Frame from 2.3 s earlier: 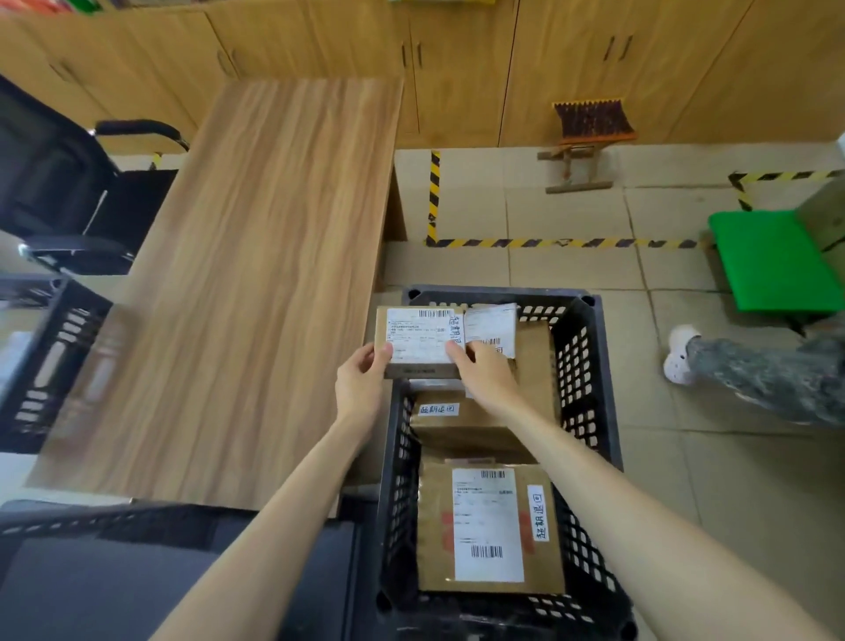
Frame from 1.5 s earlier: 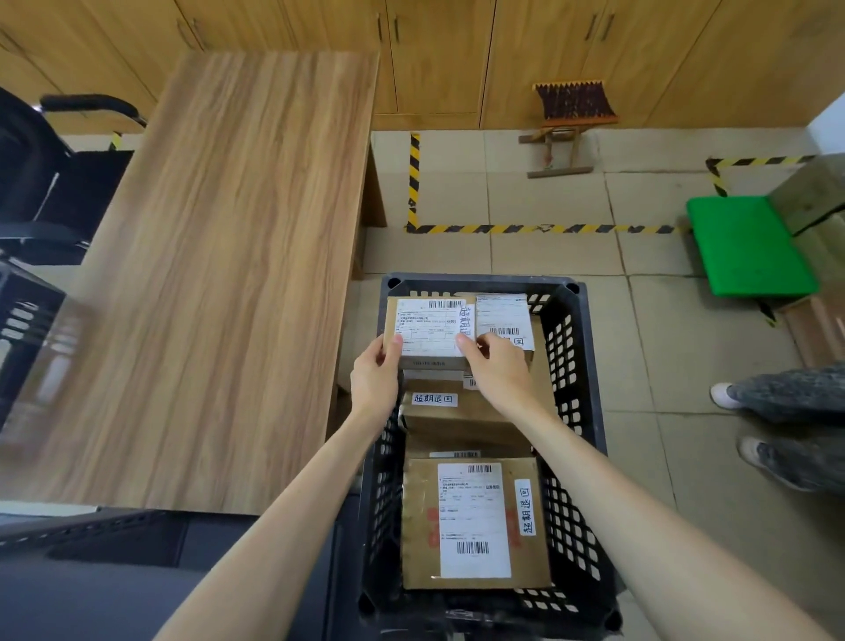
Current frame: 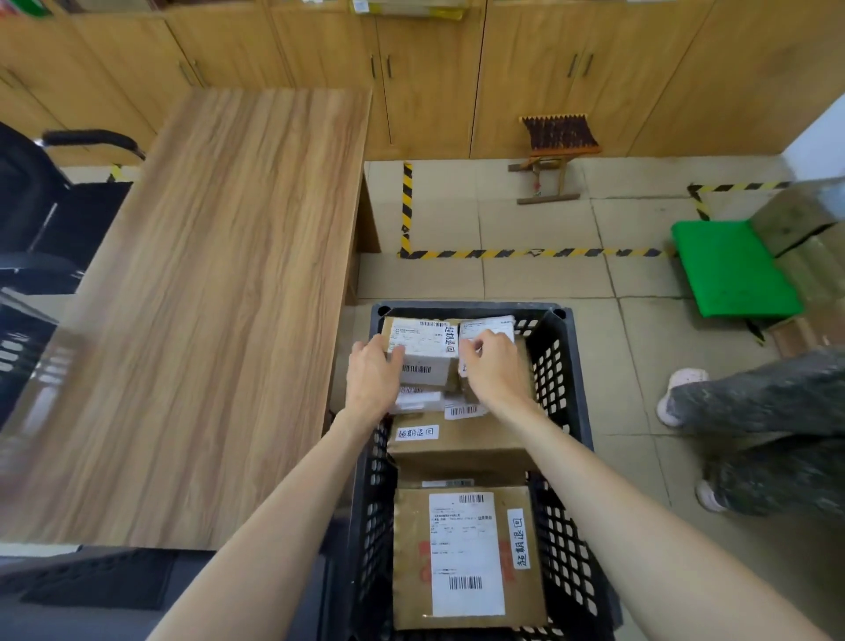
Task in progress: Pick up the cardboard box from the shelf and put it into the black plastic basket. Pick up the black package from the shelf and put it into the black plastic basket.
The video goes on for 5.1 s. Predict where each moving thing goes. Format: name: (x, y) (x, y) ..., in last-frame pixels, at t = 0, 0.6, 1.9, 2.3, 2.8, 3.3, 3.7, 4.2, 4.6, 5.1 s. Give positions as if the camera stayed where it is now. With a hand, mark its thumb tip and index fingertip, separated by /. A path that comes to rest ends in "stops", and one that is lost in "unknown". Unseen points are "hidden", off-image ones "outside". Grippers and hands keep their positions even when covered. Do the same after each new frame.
small cardboard box with white label: (422, 350) (446, 407) hidden hidden hidden hidden hidden hidden hidden hidden
left hand: (400, 347)/(395, 351) (374, 246)/(348, 225) unknown
right hand: (464, 338)/(468, 355) (451, 214)/(475, 248) unknown

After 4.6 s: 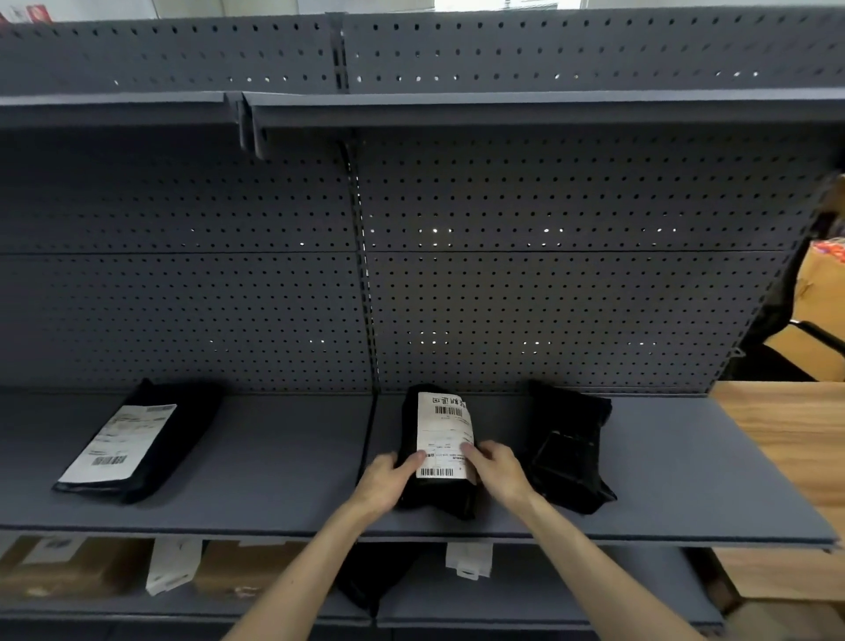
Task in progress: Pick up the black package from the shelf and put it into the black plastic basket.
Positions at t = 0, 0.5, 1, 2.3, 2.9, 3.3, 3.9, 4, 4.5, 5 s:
black package with label and handwritten sticker: (440, 447) (442, 450) (436, 444) (436, 454) (430, 397) (429, 296) (426, 297) (436, 296) (724, 376) outside
left hand: (424, 453)/(415, 469) (420, 441)/(384, 433) (419, 434)/(383, 428) (412, 449)/(413, 439) (411, 400)/(416, 389) (405, 310)/(408, 295) (403, 310)/(403, 291) (412, 308)/(413, 289) (666, 374)/(677, 356) outside
right hand: (459, 444)/(463, 459) (457, 455)/(491, 436) (464, 424)/(482, 404) (455, 438)/(462, 444) (454, 391)/(454, 387) (460, 304)/(461, 293) (462, 305)/(460, 292) (473, 304)/(473, 288) (750, 391)/(763, 373) outside

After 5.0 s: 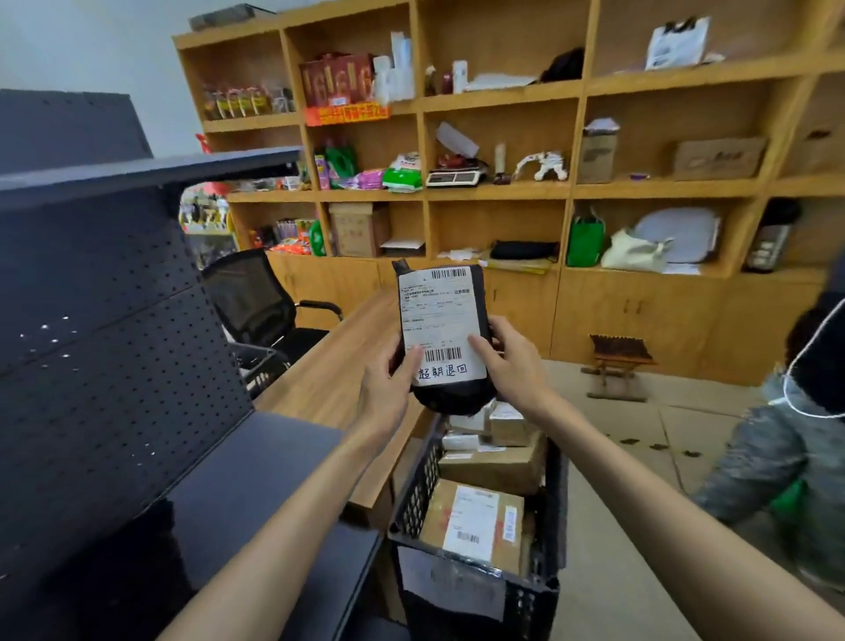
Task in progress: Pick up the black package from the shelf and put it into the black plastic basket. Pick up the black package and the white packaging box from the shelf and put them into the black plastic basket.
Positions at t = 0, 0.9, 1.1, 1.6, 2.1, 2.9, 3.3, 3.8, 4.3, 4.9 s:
black package with label and handwritten sticker: (445, 336) (465, 387) (457, 413) (455, 436) (452, 424) hidden hidden (430, 435) stops
black package with white label: (138, 612) (138, 612) (138, 612) (138, 612) (138, 612) (138, 612) (138, 612) (138, 612) (147, 585) (163, 563)
left hand: (418, 346)/(423, 328) (450, 397)/(454, 389) (443, 420)/(447, 416) (440, 441)/(443, 437) (436, 419)/(428, 421) (135, 470)/(103, 472) outside (39, 599)/(1, 604) (134, 607)/(95, 610) (162, 570)/(130, 598)
right hand: (474, 334)/(473, 321) (485, 396)/(486, 393) (475, 421)/(475, 418) (473, 441)/(473, 442) (474, 411)/(474, 416) (207, 425)/(212, 418) outside (108, 537)/(135, 515) (169, 577)/(201, 564) (181, 534)/(179, 538)

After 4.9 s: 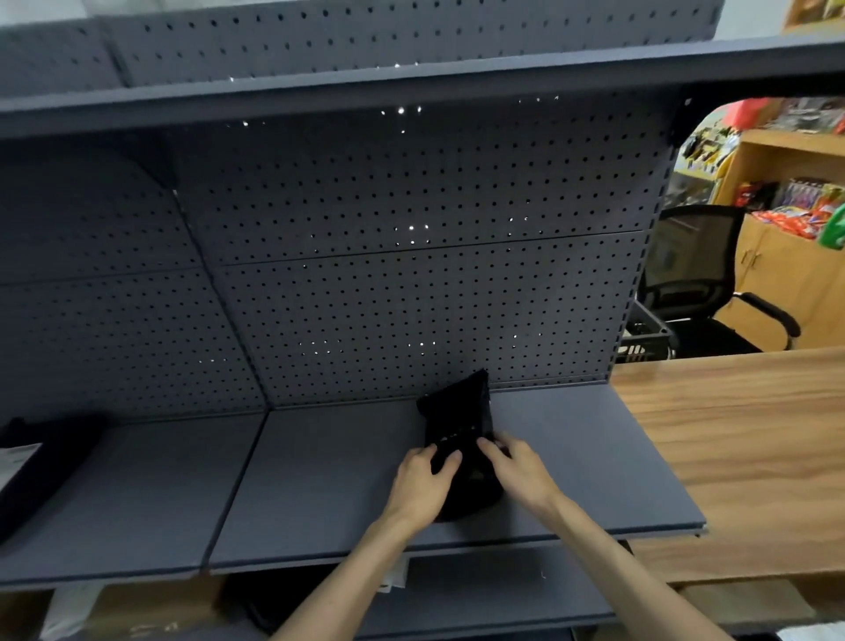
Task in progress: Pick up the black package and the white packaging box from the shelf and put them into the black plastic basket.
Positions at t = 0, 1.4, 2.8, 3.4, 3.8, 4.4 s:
black package with white label: (461, 445) (474, 468) (452, 358) (459, 400) (463, 448) (462, 458)
left hand: (457, 450)/(436, 443) (448, 461)/(448, 455) (429, 388)/(422, 360) (437, 416)/(432, 398) (442, 463)/(443, 452) (383, 429)/(367, 415)
right hand: (481, 439)/(480, 438) (506, 465)/(508, 464) (485, 384)/(486, 357) (487, 411)/(482, 401) (489, 457)/(485, 463) (430, 406)/(436, 396)

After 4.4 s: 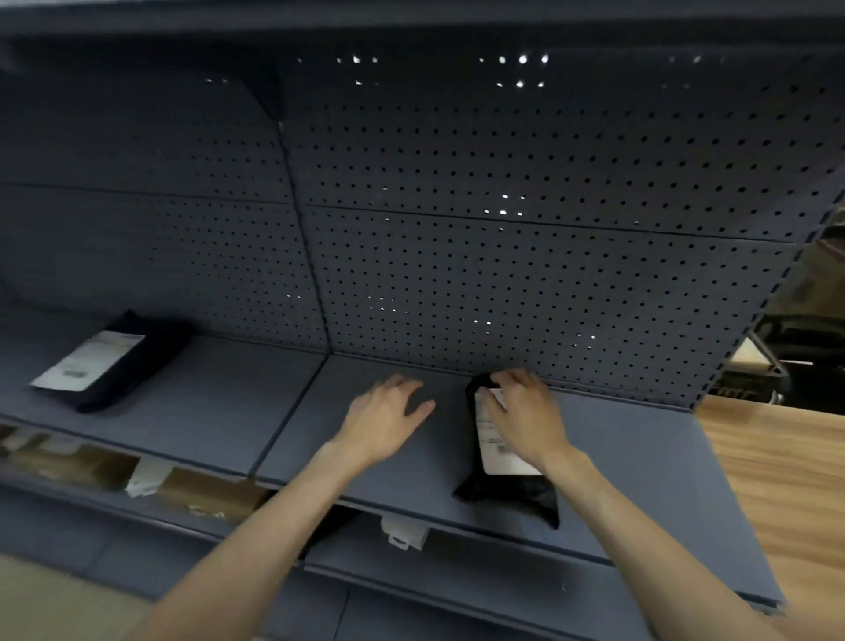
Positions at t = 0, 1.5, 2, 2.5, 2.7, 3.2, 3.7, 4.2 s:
left hand: (433, 400)/(419, 382) outside outside outside outside outside outside outside
right hand: (485, 388)/(494, 380) outside outside outside outside outside outside outside

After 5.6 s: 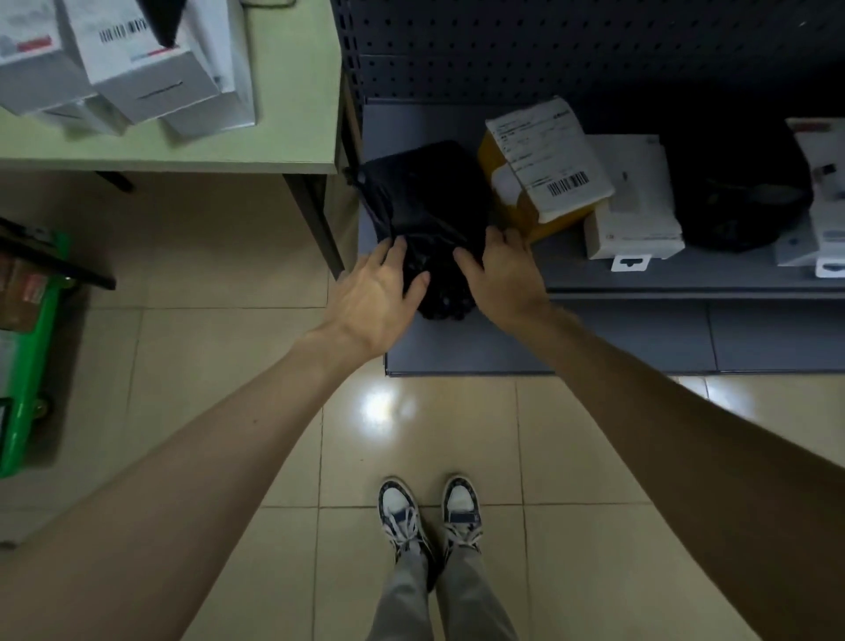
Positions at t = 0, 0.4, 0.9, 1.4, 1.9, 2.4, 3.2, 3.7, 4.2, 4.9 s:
glossy black package with white label: (425, 225) (441, 243) (477, 237) (442, 244) (427, 268) (450, 272) (452, 273) (445, 254) (430, 211) (431, 166)
left hand: (424, 271)/(398, 233) (426, 270)/(402, 242) (494, 244)/(479, 276) (426, 266)/(419, 209) (400, 265)/(406, 267) (422, 293)/(421, 277) (423, 302)/(421, 277) (409, 269)/(403, 250) (400, 237)/(383, 201) (526, 197)/(500, 179)
right hand: (460, 254)/(487, 247) (469, 281)/(482, 268) (509, 248)/(519, 227) (489, 260)/(474, 284) (475, 282)/(471, 292) (482, 293)/(483, 276) (480, 298)/(487, 270) (484, 269)/(480, 256) (453, 231)/(456, 221) (582, 186)/(607, 174)

